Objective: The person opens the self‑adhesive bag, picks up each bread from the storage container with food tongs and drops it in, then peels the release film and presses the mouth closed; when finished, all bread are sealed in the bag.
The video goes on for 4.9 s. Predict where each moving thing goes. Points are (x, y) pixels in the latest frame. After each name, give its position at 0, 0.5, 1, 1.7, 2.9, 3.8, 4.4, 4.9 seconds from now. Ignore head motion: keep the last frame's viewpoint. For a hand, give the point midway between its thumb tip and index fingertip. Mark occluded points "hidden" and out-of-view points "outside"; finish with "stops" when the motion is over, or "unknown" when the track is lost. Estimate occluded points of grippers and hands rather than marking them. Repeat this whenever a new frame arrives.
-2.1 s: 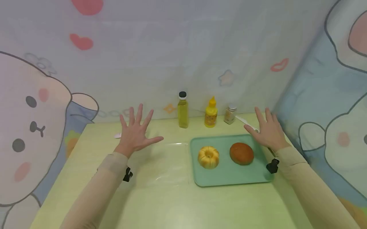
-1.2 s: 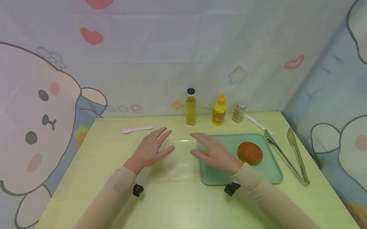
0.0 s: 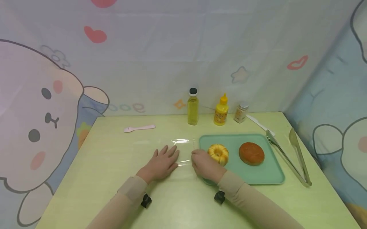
left hand: (178, 155) (175, 154) (172, 152) (172, 147) stops
right hand: (192, 160) (191, 161) (183, 156) (180, 160) (214, 140) (278, 147) (286, 156) (289, 152)

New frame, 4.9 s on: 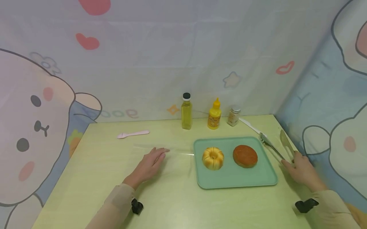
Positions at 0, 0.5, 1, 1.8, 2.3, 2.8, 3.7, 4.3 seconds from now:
metal food tongs: (284, 155) (287, 148) (275, 150) (266, 163) (267, 163) (266, 162) (235, 150) (214, 152)
round brown bun: (245, 156) (245, 156) (245, 156) (245, 156) (245, 156) (245, 153) (214, 144) (192, 149)
right hand: (281, 153) (286, 149) (276, 152) (266, 163) (267, 163) (267, 161) (239, 154) (220, 154)

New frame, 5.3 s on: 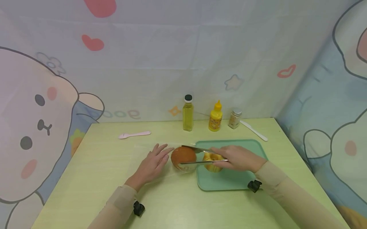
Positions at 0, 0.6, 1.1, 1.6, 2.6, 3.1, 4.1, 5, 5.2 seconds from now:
metal food tongs: (205, 156) (200, 154) (198, 153) (197, 152) (206, 148) (201, 151) (188, 158) (181, 160) (180, 159)
round brown bun: (183, 158) (181, 156) (179, 155) (178, 154) (185, 150) (181, 153) (170, 160) (158, 161) (157, 161)
left hand: (171, 150) (170, 150) (170, 150) (171, 149) (162, 149) (169, 149) (179, 149) (183, 151) (182, 150)
right hand: (208, 154) (205, 154) (203, 153) (201, 150) (209, 147) (205, 149) (191, 157) (182, 159) (181, 159)

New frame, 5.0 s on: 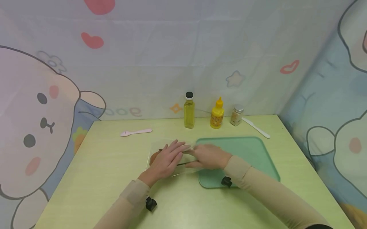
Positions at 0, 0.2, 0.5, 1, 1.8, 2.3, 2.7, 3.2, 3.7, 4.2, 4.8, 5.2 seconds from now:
metal food tongs: (182, 157) (181, 157) (183, 155) (189, 153) (211, 148) (229, 149) (236, 156) (236, 159) (239, 158) (244, 152) (238, 150) (230, 148)
yellow fluted ring bread: (215, 158) (215, 158) (215, 158) (215, 158) (215, 158) (215, 158) (215, 158) (215, 157) (217, 156) (220, 148) (211, 148) (204, 147)
left hand: (184, 148) (183, 148) (181, 146) (176, 144) (173, 142) stops
right hand: (183, 157) (182, 156) (184, 154) (192, 150) (216, 148) (232, 149) (238, 155) (239, 159) (242, 157) (248, 152) (242, 151) (233, 148)

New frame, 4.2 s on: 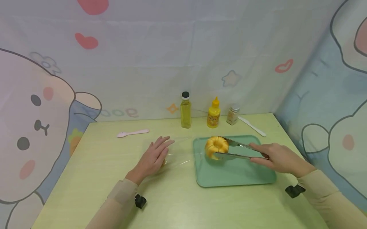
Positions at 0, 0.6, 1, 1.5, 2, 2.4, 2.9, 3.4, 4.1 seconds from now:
metal food tongs: (241, 151) (234, 149) (226, 147) (219, 148) (209, 150) (201, 152) (192, 153) (191, 153) (206, 153)
yellow fluted ring bread: (217, 148) (208, 147) (201, 147) (193, 149) (186, 152) (180, 155) (175, 156) (175, 157) (176, 161)
right hand: (245, 151) (238, 150) (230, 147) (222, 147) (213, 148) (205, 149) (200, 152) (199, 152) (209, 151)

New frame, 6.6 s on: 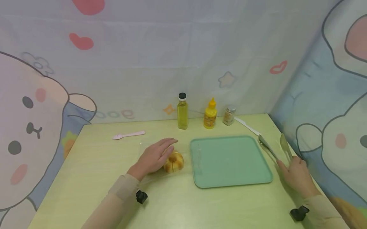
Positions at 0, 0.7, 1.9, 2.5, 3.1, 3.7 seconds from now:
round brown bun: (149, 162) (149, 162) (149, 162) (149, 162) (156, 162) (163, 167)
yellow fluted ring bread: (173, 162) (173, 162) (173, 162) (173, 162) (176, 158) (177, 148)
left hand: (175, 143) (180, 135) (195, 144) (195, 146) (185, 137) (173, 129)
right hand: (279, 157) (273, 152) (195, 163) (188, 163) (187, 157) (190, 144)

